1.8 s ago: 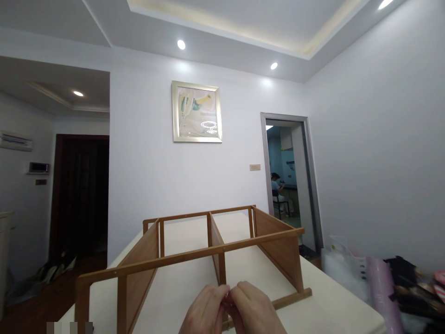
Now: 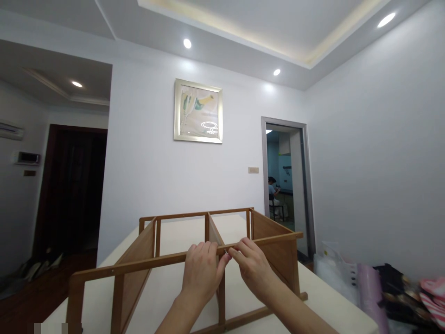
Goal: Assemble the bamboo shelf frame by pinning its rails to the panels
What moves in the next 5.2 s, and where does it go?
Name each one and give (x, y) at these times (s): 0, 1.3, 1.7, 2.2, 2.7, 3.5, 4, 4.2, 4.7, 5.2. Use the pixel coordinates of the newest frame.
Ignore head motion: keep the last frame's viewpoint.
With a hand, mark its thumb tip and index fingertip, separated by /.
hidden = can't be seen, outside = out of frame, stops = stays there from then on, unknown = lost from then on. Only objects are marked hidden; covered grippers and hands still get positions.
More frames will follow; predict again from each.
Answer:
small metal hex key: (228, 251) (233, 251) (233, 252) (228, 250) (228, 251) (230, 320) (231, 312) (231, 312) (229, 309) (229, 304)
right hand: (234, 252)/(229, 258) (244, 253)/(233, 245) (242, 252)/(233, 249) (236, 255)/(226, 250) (238, 254)/(229, 255) (239, 318)/(233, 326) (241, 312)/(232, 313) (241, 312)/(231, 313) (240, 310)/(230, 311) (239, 306)/(229, 306)

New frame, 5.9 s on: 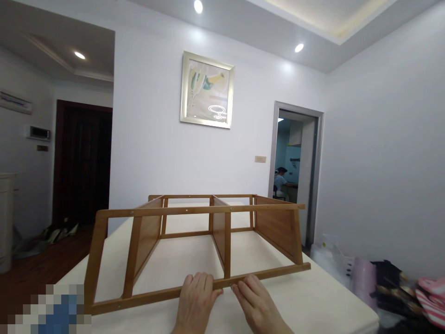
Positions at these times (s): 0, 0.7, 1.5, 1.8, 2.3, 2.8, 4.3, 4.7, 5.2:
small metal hex key: (232, 287) (234, 289) (232, 295) (234, 298) (225, 293) (223, 294) (235, 291) (227, 293) (231, 291)
right hand: (239, 294)/(229, 288) (241, 288)/(235, 285) (242, 306)/(232, 286) (238, 304)/(231, 289) (225, 293)/(233, 289) (225, 293)/(230, 294) (234, 291)/(233, 305) (227, 286)/(230, 294) (230, 286)/(232, 289)

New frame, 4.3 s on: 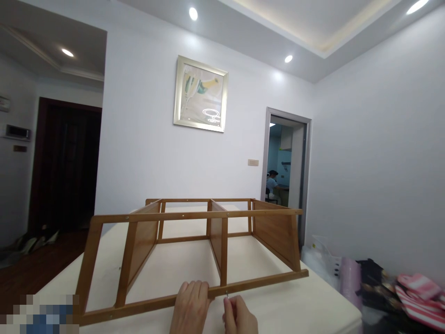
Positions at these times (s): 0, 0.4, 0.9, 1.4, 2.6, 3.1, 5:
bamboo shelf frame: (217, 237) (216, 237) (217, 236) (217, 237) (217, 238) (218, 237) (235, 240)
left hand: (203, 290)/(209, 289) (200, 293)/(208, 291) (202, 292)/(208, 295) (204, 292)/(208, 296) (202, 292)/(207, 294) (202, 293)/(207, 297) (132, 304)/(117, 301)
right hand: (226, 295)/(226, 310) (219, 290)/(223, 298) (222, 290)/(225, 293) (224, 291)/(228, 295) (220, 291)/(227, 294) (218, 290)/(222, 302) (228, 295)/(224, 300)

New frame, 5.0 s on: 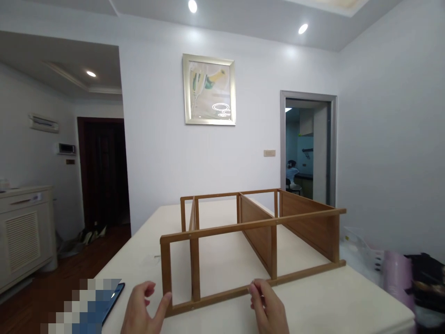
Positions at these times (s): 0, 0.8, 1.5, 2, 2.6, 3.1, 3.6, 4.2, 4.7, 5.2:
small metal hex key: (252, 286) (193, 231) (187, 235) (195, 235) (196, 232) (200, 231) (196, 234) (194, 241) stops
left hand: (167, 291)/(156, 287) (190, 240)/(191, 231) (184, 237)/(191, 232) (188, 240)/(191, 231) (189, 237)/(191, 231) (189, 237)/(192, 232) (190, 238)/(191, 232) (184, 237)/(192, 231) (190, 239)/(193, 232) (191, 237)/(193, 231)
right hand: (253, 288)/(250, 292) (190, 226)/(193, 235) (183, 231)/(194, 230) (191, 232)/(202, 232) (185, 232)/(199, 231) (191, 230)/(202, 228) (200, 232)/(196, 233) (194, 246)/(194, 250) (194, 250)/(192, 252) (193, 247)/(190, 248)

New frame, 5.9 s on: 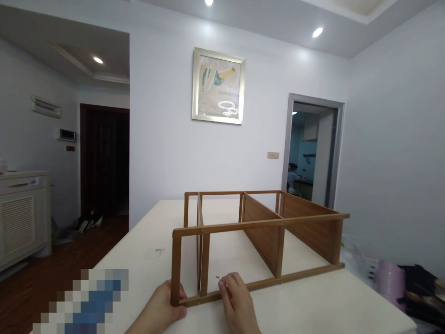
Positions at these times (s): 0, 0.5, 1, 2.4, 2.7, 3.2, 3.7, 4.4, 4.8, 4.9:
bamboo shelf frame: (259, 233) (259, 226) (258, 221) stops
small metal hex key: (220, 279) (210, 292) (204, 289) (202, 286) stops
left hand: (180, 309)/(183, 298) (189, 290)/(186, 289) (186, 278)/(186, 276) stops
right hand: (224, 281)/(221, 289) (216, 299)/(208, 291) (210, 290)/(205, 286) (209, 288)/(201, 286) (207, 287)/(201, 290) (208, 289)/(200, 296) stops

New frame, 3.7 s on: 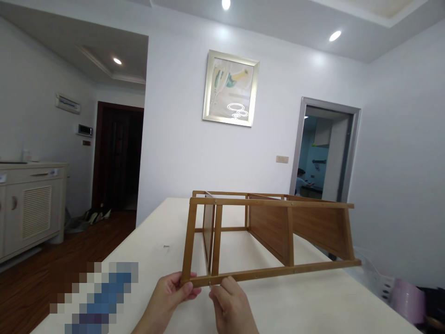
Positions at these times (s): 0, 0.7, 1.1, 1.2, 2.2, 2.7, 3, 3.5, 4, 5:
small metal hex key: (210, 289) (211, 288) (210, 288) (210, 288) (212, 292) (206, 300) (207, 302) (197, 293) hidden hidden
left hand: (193, 281)/(197, 275) (194, 281)/(196, 276) (193, 280)/(196, 275) (194, 280)/(196, 275) (193, 281)/(196, 275) (193, 279)/(195, 273) (193, 280)/(195, 274) (193, 282)/(197, 276) (186, 270)/(194, 276) (187, 276)/(191, 279)
right hand: (218, 289)/(212, 300) (218, 289)/(210, 297) (216, 289)/(212, 298) (216, 290)/(210, 298) (216, 297)/(214, 293) (212, 303)/(210, 281) (214, 297)/(206, 283) (197, 291)/(206, 299) (207, 270)/(209, 287) (203, 282)/(202, 291)

